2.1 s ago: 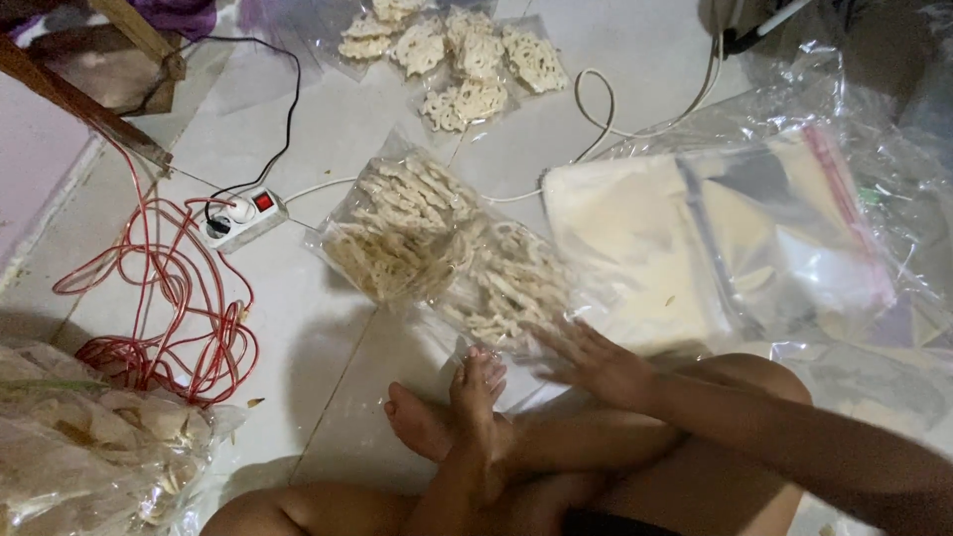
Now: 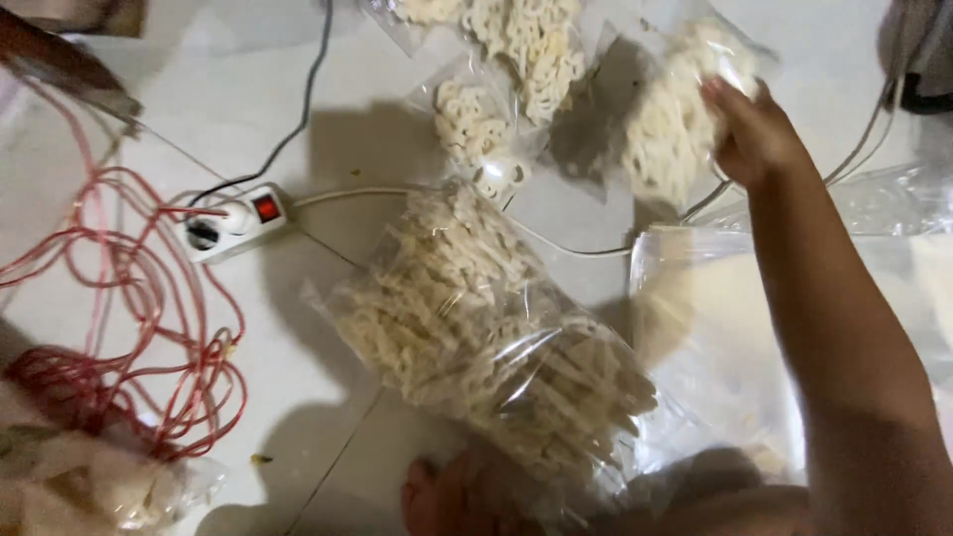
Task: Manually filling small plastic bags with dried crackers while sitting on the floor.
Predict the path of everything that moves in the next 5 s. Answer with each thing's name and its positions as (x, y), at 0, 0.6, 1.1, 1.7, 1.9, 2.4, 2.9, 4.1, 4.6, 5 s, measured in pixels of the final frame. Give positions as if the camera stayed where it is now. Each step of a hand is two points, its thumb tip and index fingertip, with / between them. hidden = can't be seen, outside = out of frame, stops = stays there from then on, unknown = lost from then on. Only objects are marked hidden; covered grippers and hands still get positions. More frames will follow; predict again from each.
large clear bag of cracker packets: (491, 342) (491, 342) (491, 342) (491, 342) (491, 342) (491, 342) (540, 302) (545, 324) (546, 341) (549, 349)
small clear packet of crackers: (682, 112) outside outside outside outside (702, 469) (693, 493) (674, 470) (630, 447) (629, 452)
left hand: (458, 453)/(451, 476) outside outside (612, 464)/(559, 423) (590, 425)/(560, 381) (601, 436)/(550, 403) (603, 434)/(563, 404) (574, 441)/(563, 438) (577, 453)/(569, 456) (580, 457)/(572, 471)
right hand: (711, 90)/(735, 90) outside outside outside (734, 523)/(720, 470) (695, 474)/(716, 394) (695, 487)/(694, 415) (665, 465)/(676, 403) (634, 447)/(643, 399) (645, 443)/(630, 401)

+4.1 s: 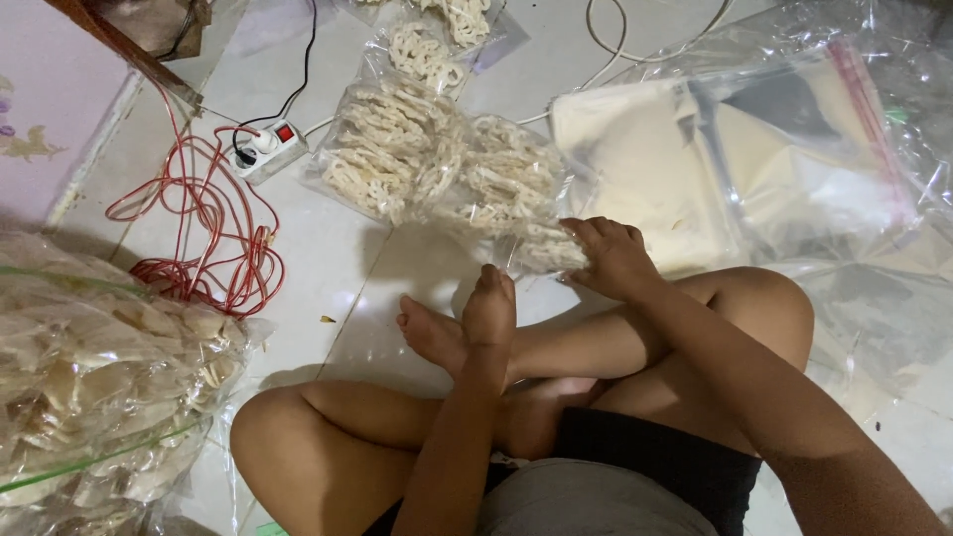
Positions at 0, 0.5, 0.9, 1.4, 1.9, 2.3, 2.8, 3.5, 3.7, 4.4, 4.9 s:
large clear bag of cracker packets: (444, 167) (437, 166) (436, 166) (434, 165) (431, 181) (428, 181) (425, 185) (422, 184) (417, 187) stops
small clear packet of crackers: (551, 247) (532, 256) (529, 257) (521, 258) (506, 277) (508, 288) (508, 292) (505, 295) (502, 287) (472, 280) (477, 281)
left hand: (500, 274)/(495, 277) (496, 271)/(492, 277) (497, 271)/(492, 281) (515, 273)/(504, 280) (461, 253)/(443, 269) (468, 266)/(429, 281) (469, 268)/(429, 279) (473, 272)/(431, 280) (459, 268)/(420, 277) (425, 267)/(407, 284) (439, 276)/(421, 291)
right hand: (571, 277)/(563, 222) (558, 284)/(549, 236) (560, 271)/(541, 241) (540, 278)/(535, 237) (517, 306)/(515, 256) (521, 264)/(504, 242) (523, 268)/(521, 259) (519, 287)/(520, 259) (521, 324)/(532, 262) (501, 304)/(489, 263) (507, 255)/(491, 242)

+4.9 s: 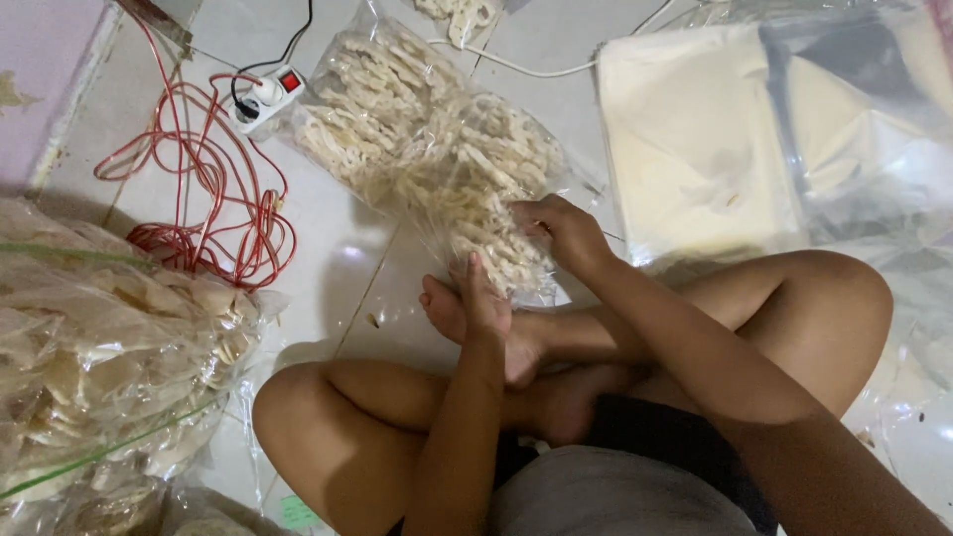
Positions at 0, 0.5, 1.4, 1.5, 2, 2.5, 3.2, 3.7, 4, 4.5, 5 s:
large clear bag of cracker packets: (435, 146) (440, 140) (512, 148) (508, 145) (492, 130) (489, 157) (509, 165) (545, 175) (544, 175) (539, 152) (532, 143)
small clear packet of crackers: (503, 253) (507, 252) (529, 278) (529, 277) (508, 232) (496, 250) (503, 248) (539, 297) (541, 298) (535, 252) (531, 243)
left hand: (463, 249)/(441, 260) (464, 244)/(444, 259) (475, 248)/(451, 265) (475, 260)/(484, 260) (463, 250)/(439, 271) (493, 268)/(452, 235) (453, 243)/(464, 256) (470, 265)/(464, 256) (475, 259)/(462, 256) (469, 253)/(487, 260) (482, 244)/(487, 247)
right hand: (537, 225)/(520, 211) (526, 220)/(522, 215) (576, 300)/(566, 247) (559, 340)/(566, 255) (512, 271)/(548, 215) (559, 256)/(549, 229) (551, 242)/(551, 249) (594, 305)/(590, 295) (580, 383)/(574, 286) (575, 296)/(575, 279) (534, 297)/(564, 225)

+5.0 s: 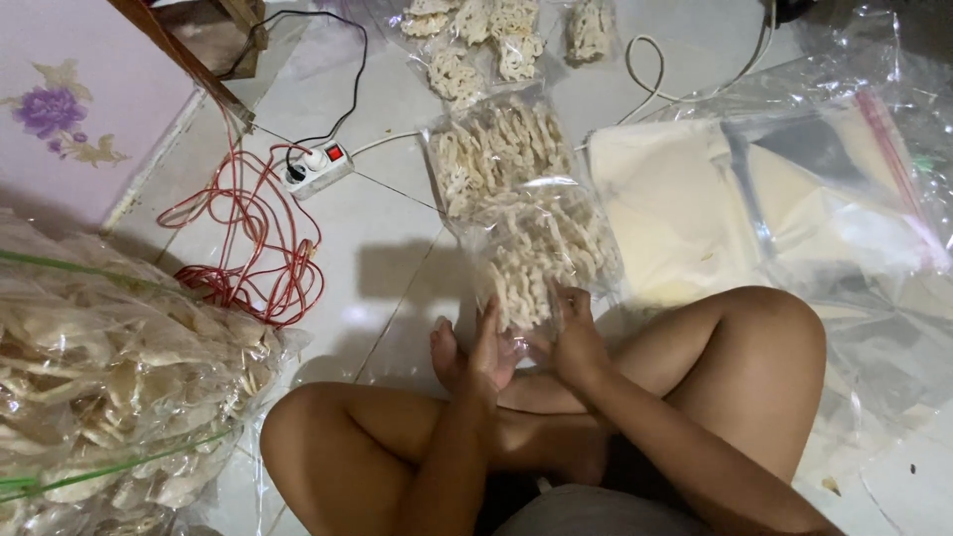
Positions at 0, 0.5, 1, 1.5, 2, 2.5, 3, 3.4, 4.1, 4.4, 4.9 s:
large clear bag of cracker packets: (521, 205) (511, 212) (510, 206) (503, 209) (491, 207) (493, 202) (479, 187) (483, 180) (480, 187) (480, 188) (484, 197)
small clear packet of crackers: (521, 290) (524, 297) (530, 290) (516, 297) (510, 294) (508, 280) (490, 267) (493, 257) (491, 259) (496, 263) (512, 286)
left hand: (477, 289)/(482, 296) (471, 279)/(480, 300) (510, 287)/(458, 298) (510, 290)/(469, 295) (503, 289)/(462, 296) (514, 294)/(453, 293) (509, 328)/(484, 331) (520, 320)/(492, 303) (515, 323)/(483, 308) (468, 304)/(458, 301) (475, 252)/(453, 267)
right hand: (523, 339)/(550, 275) (533, 337)/(559, 271) (538, 320)/(558, 289) (553, 325)/(548, 296) (546, 350)/(542, 321) (535, 331)/(538, 316) (523, 309)/(527, 303) (534, 283)/(529, 282) (519, 307)/(526, 291) (522, 306)/(530, 305) (523, 341)/(531, 323)

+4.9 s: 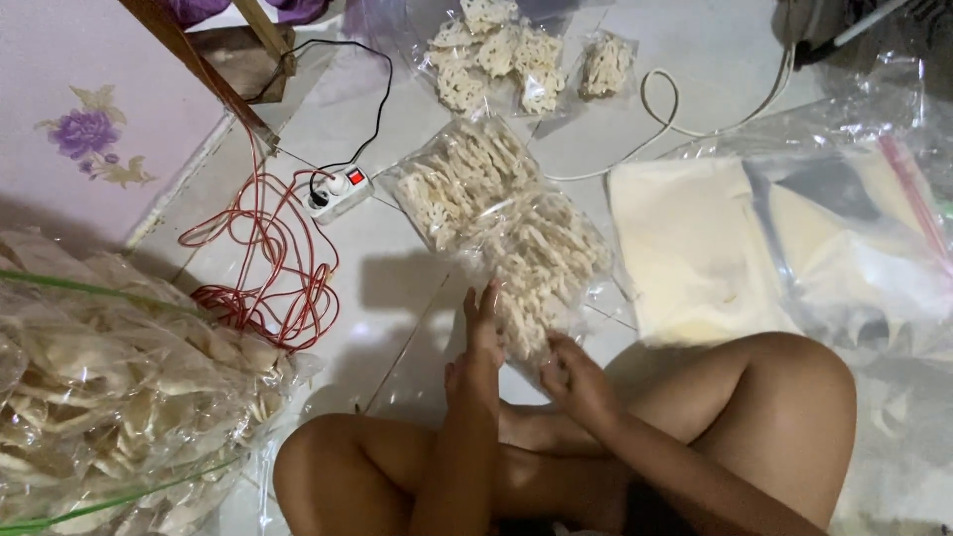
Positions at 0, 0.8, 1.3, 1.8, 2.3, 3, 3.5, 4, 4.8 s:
large clear bag of cracker packets: (502, 226) (491, 220) (503, 228) (498, 231) (482, 227) (486, 235) stops
left hand: (491, 280)/(467, 293) (502, 291)/(461, 303) (521, 297)/(472, 300) (477, 274)/(442, 291) (486, 281)/(445, 297) (484, 282)/(451, 299) (485, 276)/(453, 293) (487, 276)/(453, 297) (496, 289)/(458, 309)
right hand: (537, 373)/(546, 355) (521, 350)/(526, 339) (514, 339)/(506, 337) (559, 376)/(573, 345) (536, 340)/(545, 330) (574, 292)/(570, 290) (553, 347)/(548, 294) (543, 338)/(553, 301) (567, 325)/(564, 309)

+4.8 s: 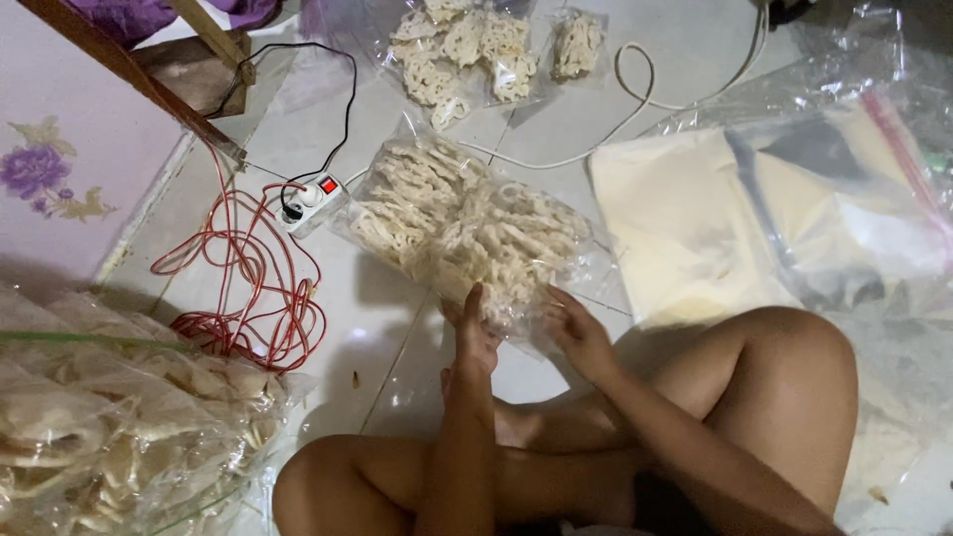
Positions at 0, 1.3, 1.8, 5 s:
large clear bag of cracker packets: (465, 231) (459, 228) (461, 236) outside
left hand: (476, 286)/(441, 307) (450, 270)/(435, 302) (455, 270)/(429, 296) (586, 416)/(587, 399)
right hand: (552, 315)/(548, 299) (527, 329)/(531, 324) (556, 315)/(555, 288) (933, 324)/(940, 293)

